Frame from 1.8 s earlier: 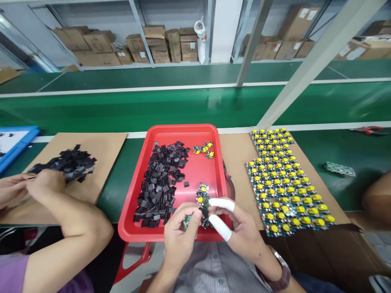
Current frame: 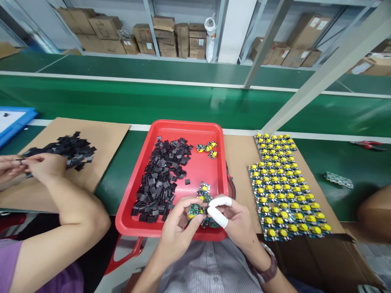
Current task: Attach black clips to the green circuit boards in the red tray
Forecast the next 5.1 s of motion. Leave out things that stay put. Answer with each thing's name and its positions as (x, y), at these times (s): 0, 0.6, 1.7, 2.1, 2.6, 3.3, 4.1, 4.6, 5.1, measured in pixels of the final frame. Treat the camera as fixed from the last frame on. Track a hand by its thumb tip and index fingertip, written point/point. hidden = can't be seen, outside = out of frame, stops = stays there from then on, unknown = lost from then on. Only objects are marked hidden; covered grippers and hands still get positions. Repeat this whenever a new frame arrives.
green circuit board with yellow disc: (195, 211) (196, 211) (198, 212) (200, 214) (200, 214) (199, 210) (197, 208) (196, 200) (199, 146)
black clip: (206, 208) (208, 203) (203, 208) hidden hidden (203, 208) (199, 208) (197, 197) hidden
left hand: (201, 216)/(203, 204) (199, 213)/(205, 203) (201, 217)/(203, 203) (201, 218)/(205, 206) (201, 218)/(204, 206) (199, 216)/(197, 202) (195, 214)/(196, 202) (196, 205)/(197, 192) (207, 153)/(206, 146)
right hand: (210, 210)/(211, 208) (211, 211)/(210, 202) (207, 212)/(203, 214) (206, 212)/(203, 214) (207, 213)/(203, 213) (207, 220)/(200, 208) (204, 220)/(196, 220) (216, 202)/(208, 196) (221, 198)/(216, 192)

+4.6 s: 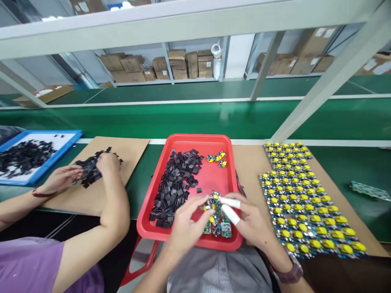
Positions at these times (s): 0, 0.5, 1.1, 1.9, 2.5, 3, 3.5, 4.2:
green circuit board with yellow disc: (208, 206) (211, 155) stops
black clip: hidden hidden hidden hidden hidden hidden (196, 184) (217, 202)
left hand: (208, 210)/(209, 197) (218, 162)/(216, 156) (154, 173)/(151, 170) (143, 188)/(149, 182) (142, 176)/(153, 174) (156, 172)/(153, 168) (189, 183)/(195, 181) (212, 216)/(219, 207)
right hand: (227, 208)/(220, 202) (233, 205)/(228, 199) (232, 202)/(226, 196) (233, 219)/(226, 210) unknown

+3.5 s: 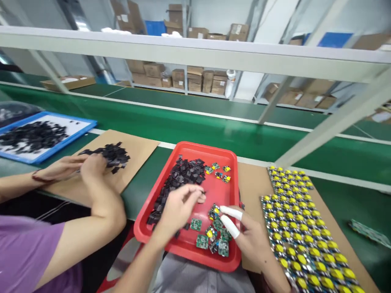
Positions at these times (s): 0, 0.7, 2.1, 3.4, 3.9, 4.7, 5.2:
green circuit board with yellow disc: (216, 211) (216, 211) (216, 211) (215, 205) (211, 201) (218, 221) (216, 223)
black clip: (203, 193) (222, 215) (231, 213) (247, 215) (245, 214) (231, 218) (226, 220)
left hand: (196, 190)/(202, 190) (215, 228)/(224, 220) (220, 228)/(234, 221) (216, 213)/(219, 208) (216, 199)/(218, 197) (221, 229)/(219, 208) (221, 233)/(215, 223)
right hand: (225, 220)/(220, 210) (224, 220)/(223, 213) (233, 224)/(230, 207) (252, 219)/(251, 214) (247, 218)/(247, 214) (233, 223)/(233, 217) (229, 223)/(229, 219)

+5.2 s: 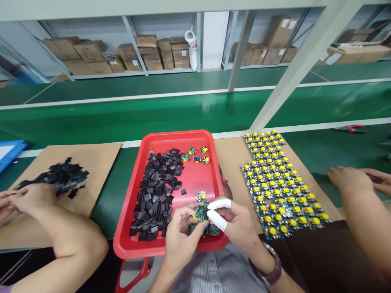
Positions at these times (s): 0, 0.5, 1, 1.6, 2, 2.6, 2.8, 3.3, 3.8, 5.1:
green circuit board with yellow disc: (200, 213) (204, 215) (204, 214) (203, 215) (203, 216) (199, 220) (193, 219) (195, 223) (194, 221) hidden
black clip: (207, 210) (207, 212) (207, 211) (205, 210) (205, 210) (205, 211) (205, 216) (207, 216) (203, 217) (203, 219)
left hand: (206, 223)/(197, 217) (206, 222)/(204, 208) (205, 222)/(204, 209) (205, 221)/(206, 208) (204, 221)/(204, 209) (203, 222)/(205, 212) (201, 216)/(203, 220) (202, 222)/(205, 223) (200, 218)/(203, 220) (198, 229)/(204, 222)
right hand: (210, 212)/(209, 209) (209, 216)/(207, 214) (212, 216)/(207, 218) (209, 215)/(206, 217) (208, 215)/(202, 207) (208, 215)/(206, 205) (209, 222)/(205, 207) (211, 218)/(208, 215) (209, 219)/(205, 218) (210, 217)/(203, 215)

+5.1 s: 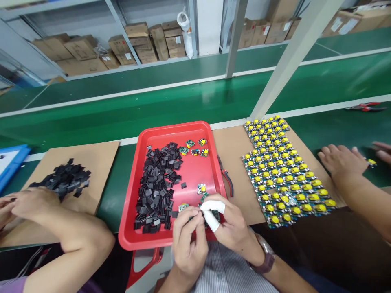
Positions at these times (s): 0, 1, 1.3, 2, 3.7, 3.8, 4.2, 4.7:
green circuit board with yellow disc: hidden hidden (191, 218) (187, 220) (173, 234) (175, 236) (170, 230) (172, 233)
black clip: (201, 212) (202, 211) (202, 210) (203, 217) (191, 215) (191, 214) (194, 215) (188, 218)
left hand: (198, 221)/(202, 215) (201, 213)/(205, 217) (201, 215)/(204, 217) (201, 219)/(202, 217) (186, 222)/(179, 210) (189, 224)/(181, 210) (185, 226)/(178, 209) (185, 229)/(186, 221)
right hand: (208, 210)/(199, 208) (205, 212)/(200, 210) (206, 215)/(201, 211) (204, 224)/(201, 218) (194, 221)/(192, 204) (193, 223)/(189, 206) (199, 224)/(197, 213) (190, 225)/(188, 212)

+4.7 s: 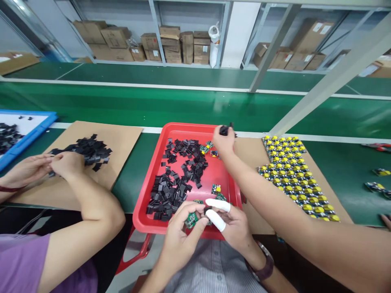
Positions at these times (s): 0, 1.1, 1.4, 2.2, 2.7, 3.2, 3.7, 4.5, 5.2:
green circuit board with yellow disc: (191, 220) (203, 205) (206, 205) (208, 206) (210, 208) stops
black clip: (206, 209) (210, 202) (210, 203) hidden hidden (213, 205) stops
left hand: (204, 219)/(206, 211) (205, 211)/(204, 197) (207, 213)/(206, 196) (207, 213)/(210, 201) (209, 214)/(212, 203) (208, 214)/(210, 204) (208, 215)/(210, 206) (208, 216)/(214, 207) (207, 216)/(211, 205)
right hand: (208, 217)/(206, 204) (213, 206)/(210, 201) (213, 205)/(210, 203) (214, 206)/(211, 209) (213, 208)/(210, 208) (217, 207)/(216, 205) (215, 211)/(213, 212) (214, 212)/(210, 210) (217, 213)/(210, 208)

